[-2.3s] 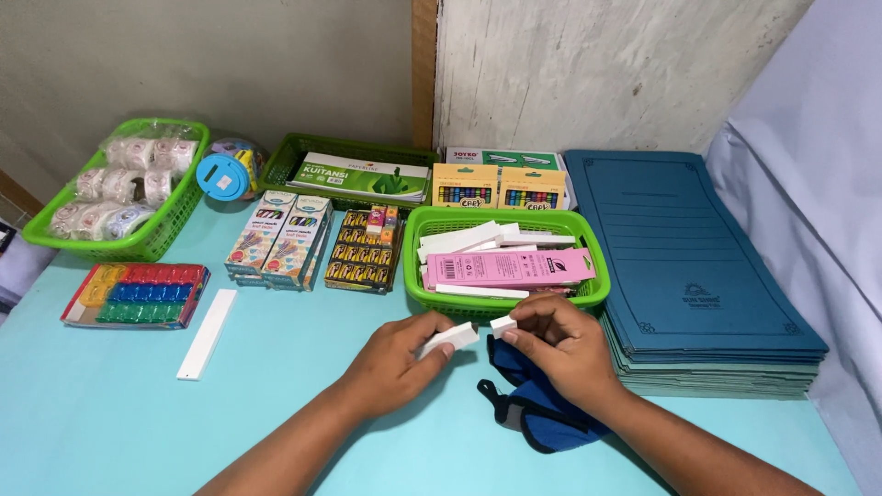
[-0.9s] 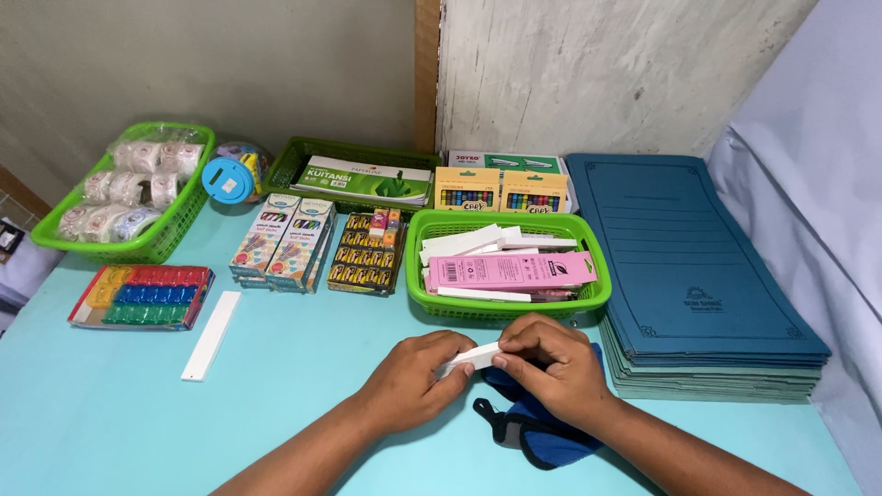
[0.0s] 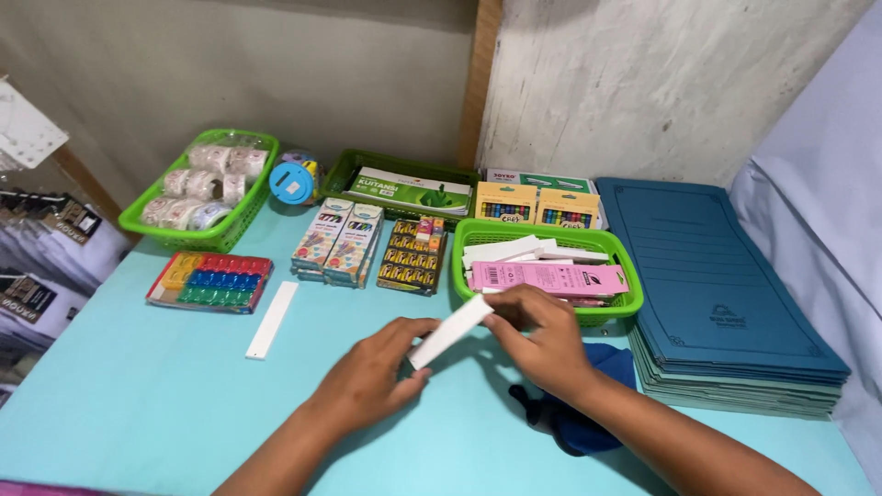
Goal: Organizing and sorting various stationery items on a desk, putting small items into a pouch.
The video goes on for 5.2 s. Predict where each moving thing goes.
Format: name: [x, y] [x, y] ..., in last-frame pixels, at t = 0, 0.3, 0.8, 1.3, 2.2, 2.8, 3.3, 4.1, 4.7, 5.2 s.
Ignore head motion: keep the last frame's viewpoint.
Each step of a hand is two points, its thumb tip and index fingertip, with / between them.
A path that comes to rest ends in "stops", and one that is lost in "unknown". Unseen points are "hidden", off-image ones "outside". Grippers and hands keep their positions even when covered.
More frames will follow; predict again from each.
white capped paper cutter: [451, 332] [370, 328] [329, 321] [311, 321] [296, 318] stops
white capped paper cutter: [521, 295] [521, 295] [521, 295] [521, 295] [521, 295] [521, 295] [521, 295] [536, 300] [509, 354] [468, 334]
white capped paper cutter: [271, 320] [271, 320] [271, 320] [271, 320] [281, 303] [278, 303] [278, 306] stops
left hand: [426, 376]/[435, 327] [367, 383]/[359, 337] [330, 367]/[323, 341] [311, 354]/[301, 326] [288, 360]/[290, 326] [280, 357]/[286, 323] [360, 296]/[363, 267] [520, 307]/[519, 286] [499, 366]/[493, 359] [472, 341]/[457, 340]
right hand: [488, 318]/[488, 301] [395, 295]/[391, 285] [349, 309]/[347, 298] [328, 320]/[325, 310] [310, 327]/[308, 305] [313, 325]/[307, 303] [376, 293]/[375, 279] [555, 316]/[561, 301] [515, 368]/[516, 355] [540, 349]/[542, 349]

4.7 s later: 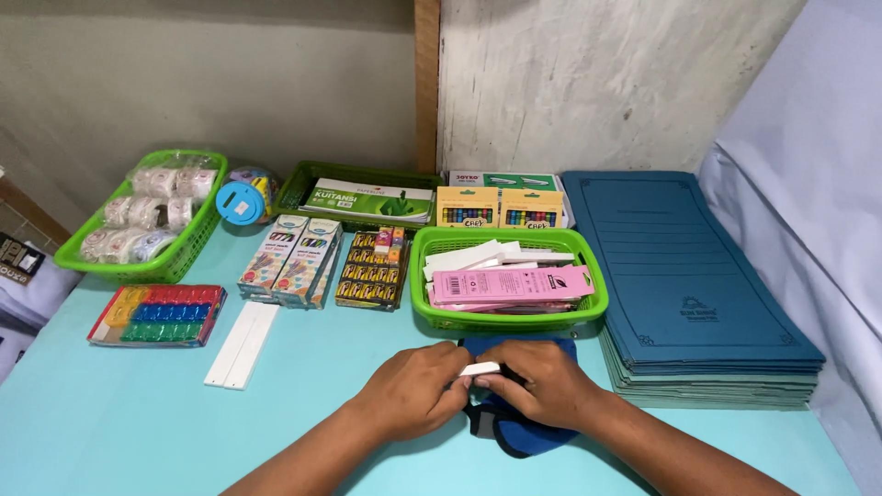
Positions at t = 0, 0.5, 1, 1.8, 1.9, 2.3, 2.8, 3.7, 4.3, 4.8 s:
white capped paper cutter: [477, 369] [435, 349] [428, 344] [452, 360] [452, 360] [452, 361] [454, 365] [451, 361] [445, 352] [444, 352]
left hand: [465, 384]/[459, 376] [438, 358]/[423, 357] [432, 347]/[421, 357] [460, 369]/[448, 370] [461, 368]/[447, 369] [456, 367]/[448, 368] [457, 369]/[440, 376] [453, 365]/[441, 374] [447, 357]/[438, 363] [449, 355]/[440, 363]
right hand: [482, 384]/[483, 370] [509, 360]/[512, 360] [529, 370]/[523, 370] [488, 365]/[485, 355] [481, 372]/[485, 360] [483, 368]/[493, 364] [487, 369]/[497, 369] [494, 359]/[509, 363] [496, 356]/[499, 347] [504, 351]/[496, 330]

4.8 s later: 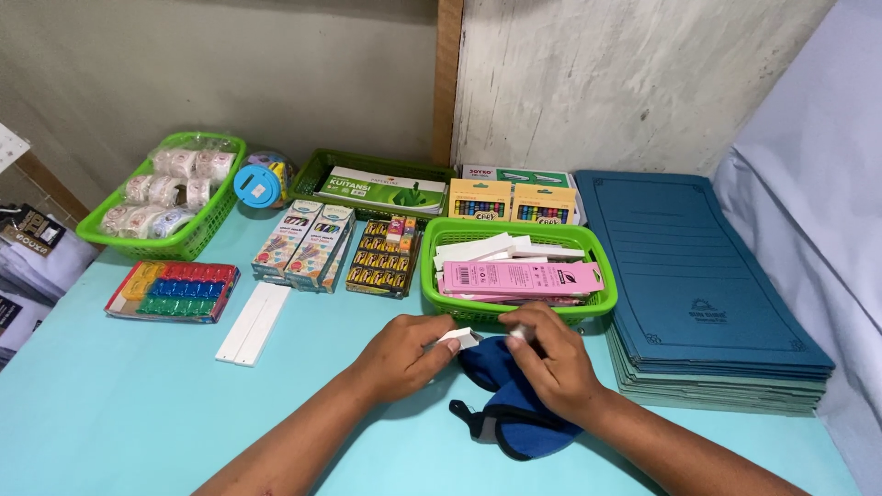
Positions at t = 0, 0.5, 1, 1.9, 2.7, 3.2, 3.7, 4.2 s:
white capped paper cutter: [452, 339] [455, 340] [462, 341] [465, 343] [475, 349] [476, 351] [454, 320] [453, 326]
left hand: [457, 341]/[447, 349] [458, 344]/[450, 350] [460, 347]/[451, 350] [460, 351]/[453, 348] [472, 362]/[461, 356] [466, 361]/[458, 361] [441, 328]/[452, 322] [455, 339]/[460, 315]
right hand: [511, 341]/[504, 320] [503, 345]/[498, 322] [495, 354]/[493, 336] [498, 355]/[495, 339] [491, 358]/[488, 343] [486, 364]/[490, 349] [492, 371]/[487, 345] [491, 365]/[487, 342]

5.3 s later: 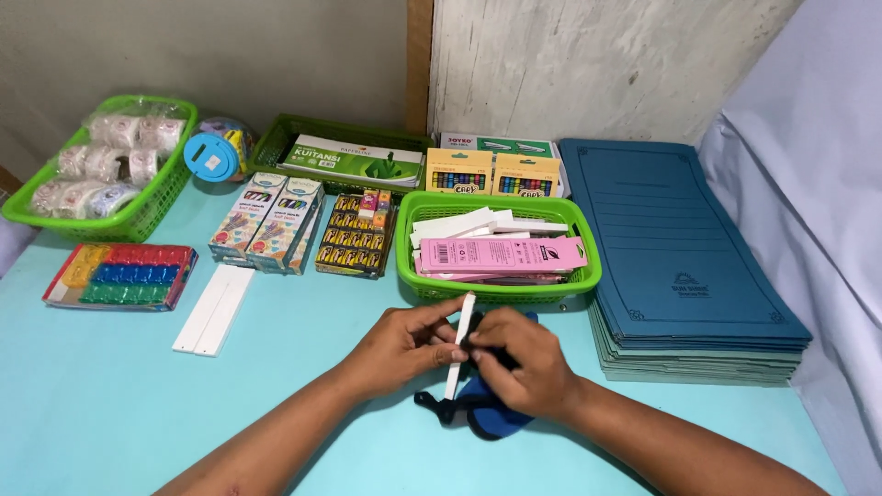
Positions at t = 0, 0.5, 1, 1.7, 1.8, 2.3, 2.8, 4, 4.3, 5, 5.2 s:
white capped paper cutter: [459, 344] [460, 345] [452, 334] [446, 325] [447, 326] [443, 332] [435, 338] [447, 352] [447, 339] [316, 349] [301, 360]
blue cloth with black trim: [493, 400] [495, 397] [500, 406] [499, 405] [496, 404] [500, 401] [496, 386] [486, 372] [498, 351] [498, 338] [498, 338]
left hand: [458, 355]/[468, 299] [459, 356]/[469, 300] [450, 352]/[458, 304] [448, 350]/[448, 314] [448, 351]/[449, 316] [452, 349]/[442, 317] [441, 327]/[434, 293] [445, 337]/[468, 298] [452, 338]/[463, 288] [323, 324]/[323, 295] [263, 320]/[265, 297]
right hand: [479, 355]/[481, 339] [485, 343]/[490, 330] [467, 374]/[463, 365] [474, 365]/[468, 351] [472, 364]/[471, 352] [465, 370]/[468, 346] [485, 359]/[491, 345] [468, 372]/[456, 353] [472, 407]/[467, 396] [385, 394]/[357, 369] [325, 378]/[299, 359]

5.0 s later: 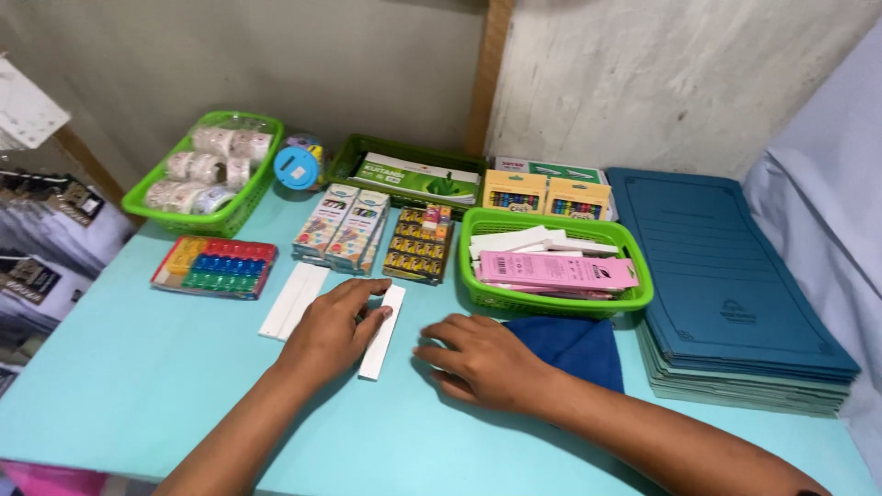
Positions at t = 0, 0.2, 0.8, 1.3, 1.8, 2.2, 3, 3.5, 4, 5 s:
white capped paper cutter: [382, 332] [370, 340] [329, 315] [340, 307] [319, 299] stops
white capped paper cutter: hidden hidden hidden hidden hidden hidden [565, 241] [529, 261] [455, 324] [469, 364]
blue cloth with black trim: [572, 351] [572, 351] [572, 351] [572, 351] [572, 351] [572, 351] [572, 351] [572, 351] [541, 362] [534, 347]
left hand: [387, 311]/[387, 285] [336, 301]/[339, 281] [285, 307]/[294, 293] [291, 316]/[298, 295] [297, 314]/[304, 296] [321, 328]/[305, 293] [506, 292]/[510, 260] [487, 296]/[486, 252] [432, 328]/[431, 316] [461, 394]/[459, 347]
right hand: [440, 379]/[417, 354] [386, 360]/[365, 340] [347, 325]/[318, 305] [361, 323]/[357, 314] [343, 328]/[330, 300] [368, 333]/[345, 307] [588, 244]/[581, 218] [551, 272]/[544, 244] [507, 356]/[503, 325] [492, 367]/[494, 347]

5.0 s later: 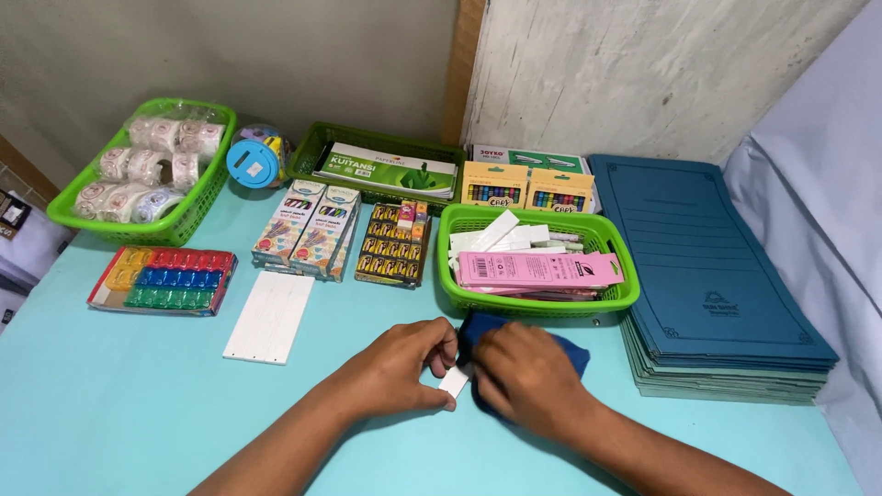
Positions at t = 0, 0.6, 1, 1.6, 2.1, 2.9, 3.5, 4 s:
white capped paper cutter: [456, 378] [467, 366] [464, 355] [491, 337] [457, 352] [427, 327] [416, 332] [449, 350]
blue cloth with black trim: [524, 355] [536, 369] [550, 384] [512, 383] [543, 418] [543, 418] [545, 407] [534, 405]
left hand: [450, 410]/[445, 359] [452, 413]/[442, 372] [449, 389]/[454, 355] [445, 368]/[452, 345] [411, 359]/[425, 333] [443, 339]/[437, 327] [429, 342]/[426, 337] [458, 362]/[454, 349]
right hand: [480, 378]/[482, 357] [493, 365]/[498, 350] [499, 349]/[508, 337] [473, 398]/[467, 384] [490, 366]/[491, 318] [498, 353]/[503, 321] [498, 362]/[510, 351] [505, 340]/[500, 331]

